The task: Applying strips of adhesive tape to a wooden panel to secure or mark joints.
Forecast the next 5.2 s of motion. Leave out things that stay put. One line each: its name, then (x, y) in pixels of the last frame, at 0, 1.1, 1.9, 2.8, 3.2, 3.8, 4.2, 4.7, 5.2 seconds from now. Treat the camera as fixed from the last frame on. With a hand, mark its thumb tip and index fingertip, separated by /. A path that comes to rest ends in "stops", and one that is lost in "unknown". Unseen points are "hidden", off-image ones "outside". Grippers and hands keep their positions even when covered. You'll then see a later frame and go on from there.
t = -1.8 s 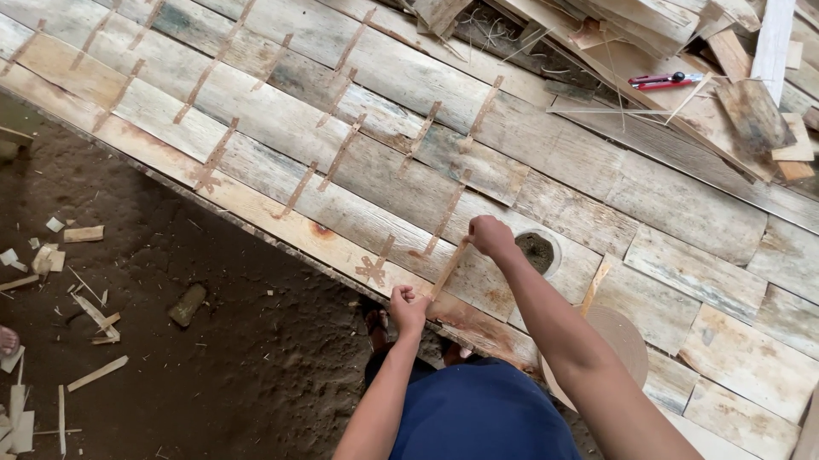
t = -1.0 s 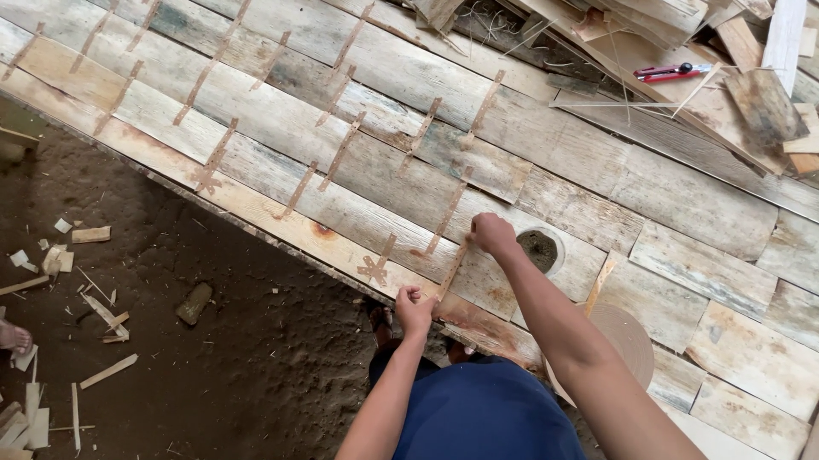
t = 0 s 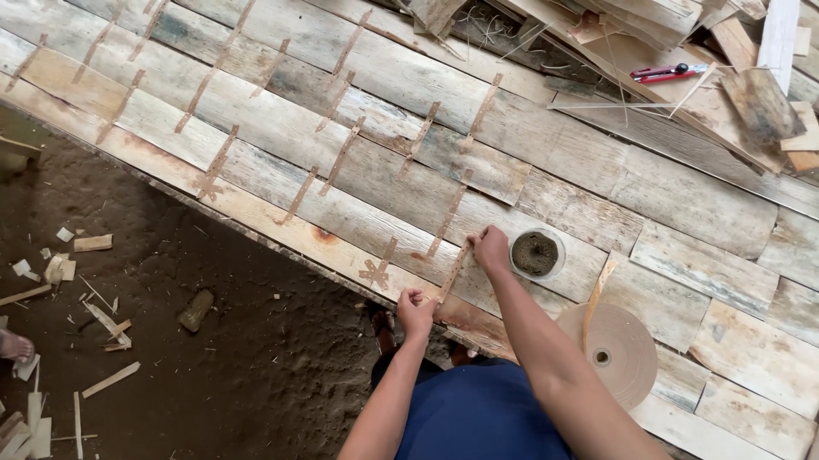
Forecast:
strip of brown paper tape: (453, 272) (453, 271) (452, 267) (452, 261) (458, 250) (453, 263) stops
left hand: (439, 303)/(422, 295) (438, 302)/(422, 295) (431, 304)/(426, 295) (419, 311)/(439, 293) (426, 312)/(440, 295) (428, 306)/(439, 295) (420, 308)/(437, 295) (417, 313)/(428, 306) (448, 315)/(449, 292)
right hand: (463, 239)/(474, 243) (444, 272)/(472, 266) (432, 295)/(462, 287) (441, 296)/(447, 278) (438, 270)/(454, 251) (436, 273)/(450, 254) (432, 294)/(440, 276) (505, 302)/(505, 309) (575, 301)/(585, 304)

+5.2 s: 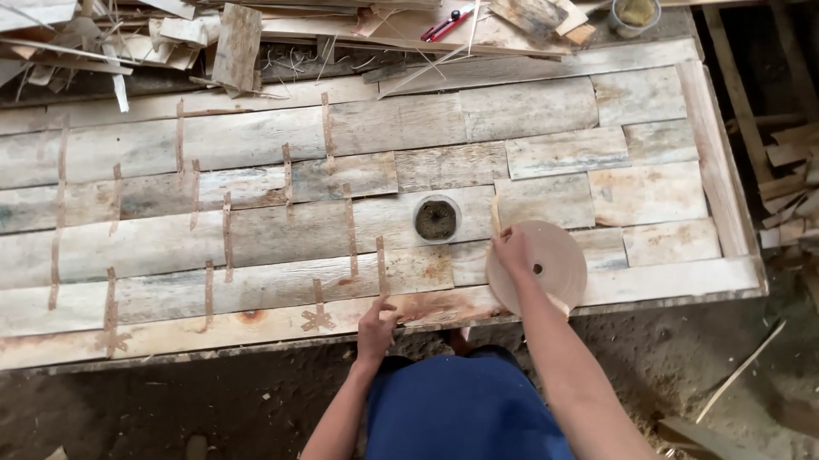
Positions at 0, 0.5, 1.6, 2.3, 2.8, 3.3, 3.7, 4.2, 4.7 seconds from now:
strip of brown paper tape: hidden (464, 228) (461, 234) (451, 241) (443, 234) (416, 255) (418, 264) (473, 234) (445, 229)
left hand: (398, 313)/(388, 293) (460, 260)/(431, 244) (419, 237)/(387, 226) (451, 235)/(419, 215) (430, 231)/(402, 214) (474, 234)/(468, 203) (472, 234)/(482, 202) (472, 233)/(474, 202) (458, 236)/(449, 208)
right hand: (493, 236)/(503, 234) (485, 244)/(482, 242) (557, 205)/(566, 205) (476, 243)/(470, 243) (483, 231)/(479, 228) (477, 234)/(472, 229) (478, 236)/(475, 231) (481, 230)/(478, 229) (493, 208)/(492, 201)

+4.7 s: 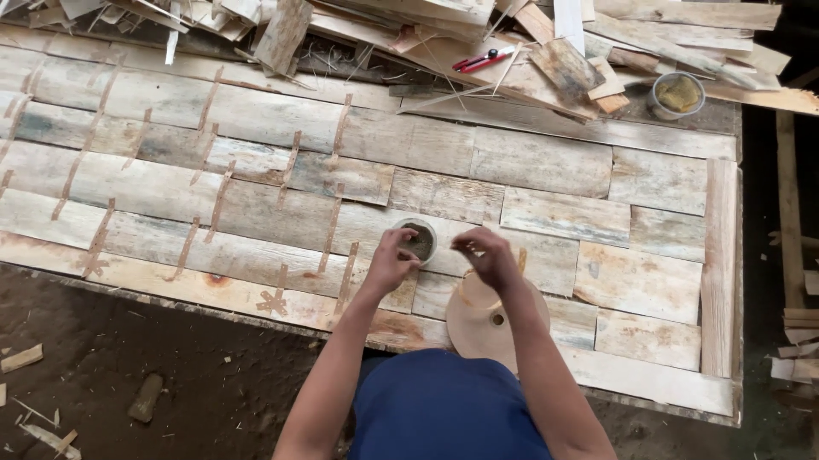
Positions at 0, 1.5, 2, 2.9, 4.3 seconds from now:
strip of brown paper tape: (407, 254) (415, 237) (396, 239) (398, 237) (429, 242)
left hand: (418, 264)/(417, 235) (414, 221)/(411, 211) (414, 271)/(416, 240) (423, 278)/(423, 241) (418, 275)/(416, 237)
right hand: (452, 248)/(452, 241) (426, 245)/(428, 247) (423, 250)/(425, 258) (422, 247)/(423, 253) (445, 244)/(446, 248)

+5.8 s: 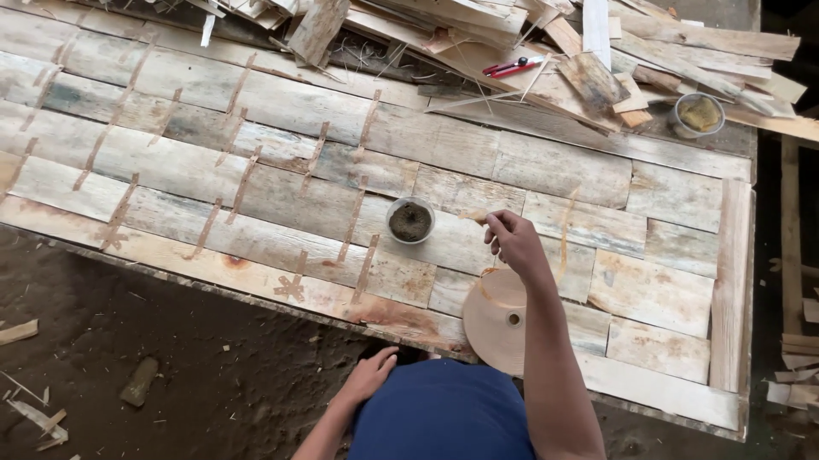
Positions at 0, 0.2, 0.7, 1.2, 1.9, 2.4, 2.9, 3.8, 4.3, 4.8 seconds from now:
strip of brown paper tape: (476, 217) (444, 235) (391, 302) (372, 312) (371, 298) (371, 301) (388, 292) (412, 279) (411, 279) (430, 282)
left hand: (397, 355)/(401, 349) (381, 370)/(386, 367) (387, 300)/(389, 273) (370, 313)/(370, 281) (360, 302)/(346, 279) (372, 301)/(355, 281) (383, 292)/(376, 275) (404, 292)/(396, 268) (404, 298)/(394, 274) (423, 317)/(410, 307)
right hand: (489, 218)/(482, 229) (467, 228)/(458, 244) (390, 290)/(397, 299) (370, 309)/(381, 317) (379, 300)/(384, 290) (372, 308)/(384, 289) (396, 297)/(406, 275) (424, 276)/(428, 254) (425, 265)/(431, 245) (437, 256)/(443, 242)

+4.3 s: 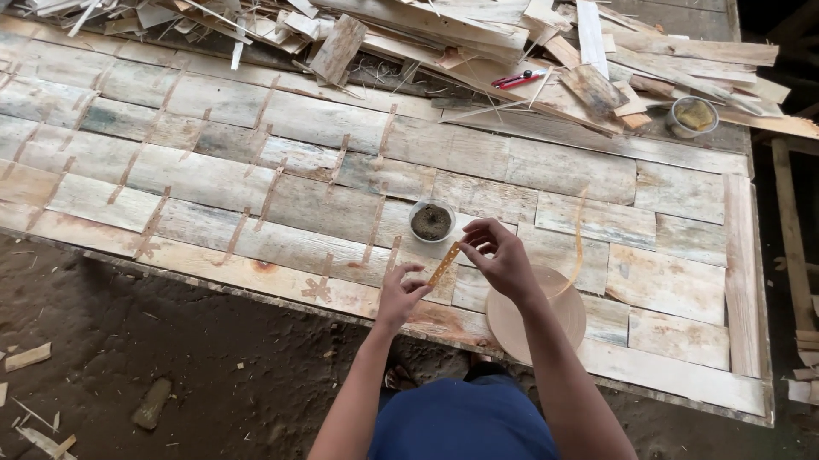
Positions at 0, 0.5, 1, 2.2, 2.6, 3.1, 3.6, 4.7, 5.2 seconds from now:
strip of brown paper tape: (443, 266) (454, 278) (458, 286) stops
left hand: (434, 288)/(423, 267) (449, 312)/(435, 303) (454, 315)/(443, 310) stops
right hand: (460, 248)/(465, 229) (461, 252)/(465, 239) (460, 258)/(460, 249) (461, 260)/(462, 248) (460, 260)/(462, 248) (458, 260)/(463, 248) (459, 258)/(464, 245) (461, 253)/(470, 248) (461, 255)/(470, 250)

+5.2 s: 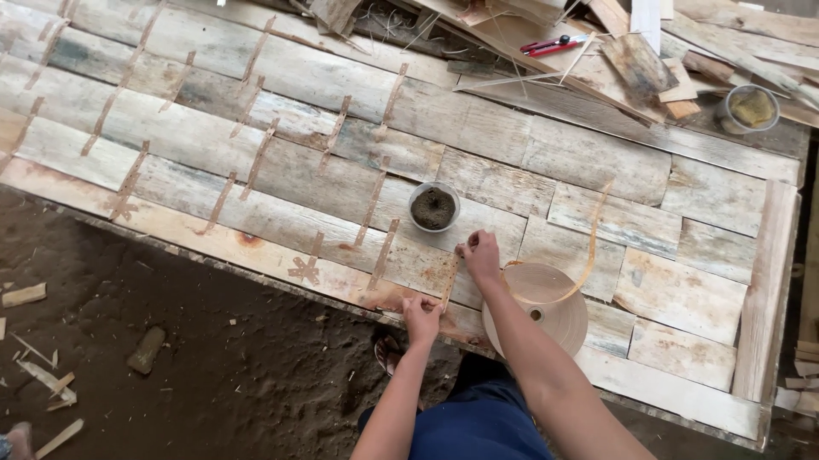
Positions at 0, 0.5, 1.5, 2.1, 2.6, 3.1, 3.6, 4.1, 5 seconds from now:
left hand: (444, 307)/(433, 306) (440, 307)/(432, 305) (438, 310)/(430, 307) (439, 314)/(430, 309) (417, 311)/(424, 293) (415, 312)/(425, 292) (415, 312)/(425, 292) (417, 313)/(425, 292) (417, 326)/(437, 305)
right hand: (460, 245)/(469, 242) (453, 254)/(467, 261) (453, 248)/(463, 267) (451, 266)/(462, 279) (447, 268)/(459, 283) (440, 281)/(450, 296) (438, 292)/(449, 306) (435, 304)/(447, 317) (444, 328)/(436, 298)

